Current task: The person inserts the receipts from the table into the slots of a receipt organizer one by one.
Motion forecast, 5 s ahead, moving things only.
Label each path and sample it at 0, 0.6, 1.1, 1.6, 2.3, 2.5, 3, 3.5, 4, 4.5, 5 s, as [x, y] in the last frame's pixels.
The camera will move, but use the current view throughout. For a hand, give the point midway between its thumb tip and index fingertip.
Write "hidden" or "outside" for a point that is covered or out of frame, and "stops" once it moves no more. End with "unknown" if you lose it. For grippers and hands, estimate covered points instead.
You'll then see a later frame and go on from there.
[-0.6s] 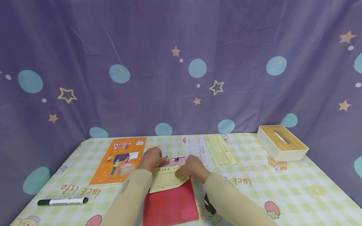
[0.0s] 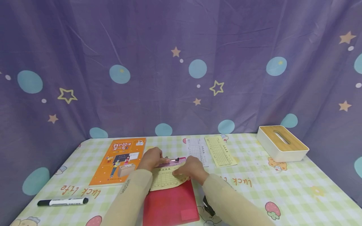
yellow receipt: [167, 177] [167, 174] [168, 172] [168, 170] [168, 172] [168, 171] [172, 171] stops
right hand: [175, 170] [175, 171] [175, 170] [175, 170] [175, 169] [176, 170] [185, 166] [201, 160] [198, 164] stops

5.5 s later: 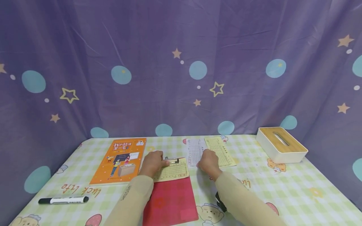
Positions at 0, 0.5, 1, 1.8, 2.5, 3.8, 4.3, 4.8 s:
white receipt: [196, 152] [196, 152] [196, 152] [195, 151] [192, 151] [177, 179] [171, 181] [169, 180]
right hand: [197, 163] [198, 161] [199, 160] [198, 160] [197, 161] [189, 167] [183, 172] [178, 171]

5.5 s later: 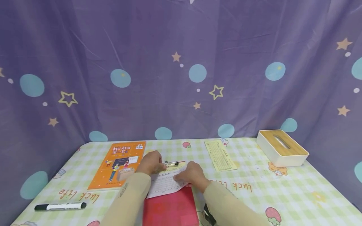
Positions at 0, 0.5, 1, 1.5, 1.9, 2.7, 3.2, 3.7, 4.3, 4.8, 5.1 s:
white receipt: [166, 182] [168, 178] [170, 176] [170, 174] [170, 174] [170, 176] [172, 175] [178, 177] stops
right hand: [176, 176] [175, 175] [175, 174] [175, 174] [175, 174] [176, 175] [179, 177] [194, 174] [223, 161] [226, 165] [226, 166]

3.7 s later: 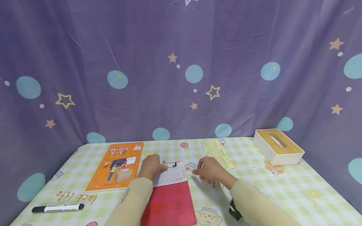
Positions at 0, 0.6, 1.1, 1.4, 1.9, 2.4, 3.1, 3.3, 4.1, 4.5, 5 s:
yellow receipt: [218, 153] [218, 153] [218, 153] [217, 154] [217, 154] [217, 153] [213, 150] [214, 149] [186, 175] [173, 182] [168, 181]
red clipboard: [169, 196] [168, 196] [169, 196] [168, 196] [168, 196] [168, 196] [169, 196] [169, 196] [168, 200] [169, 203] [168, 200]
right hand: [192, 173] [220, 160] [223, 164] [223, 165] [221, 164] [219, 164] [223, 154] [227, 150] [196, 163] [184, 171] [179, 174]

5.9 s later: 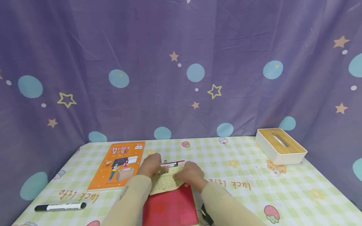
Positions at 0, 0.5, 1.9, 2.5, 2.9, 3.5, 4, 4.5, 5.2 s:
left hand: [160, 167] [159, 168] [159, 164] [158, 164] [158, 165] [158, 165] [158, 168] [154, 175] [152, 185]
right hand: [175, 177] [174, 177] [173, 175] [173, 175] [173, 175] [174, 175] [174, 175] [178, 179] [165, 179]

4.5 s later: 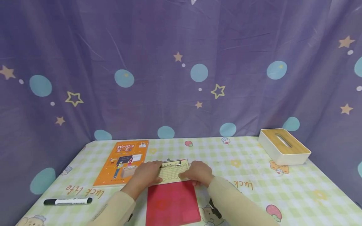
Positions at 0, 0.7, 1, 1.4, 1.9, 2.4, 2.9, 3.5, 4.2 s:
yellow receipt: [171, 173] [166, 173] [166, 173] [169, 172] [188, 168] stops
red clipboard: [173, 194] [172, 196] [172, 196] [176, 196] [193, 192] [196, 190] stops
left hand: [157, 173] [155, 182] [156, 183] [159, 182] [176, 178] stops
right hand: [181, 177] [168, 177] [167, 180] [170, 179] [188, 175] [189, 170] [189, 160] stops

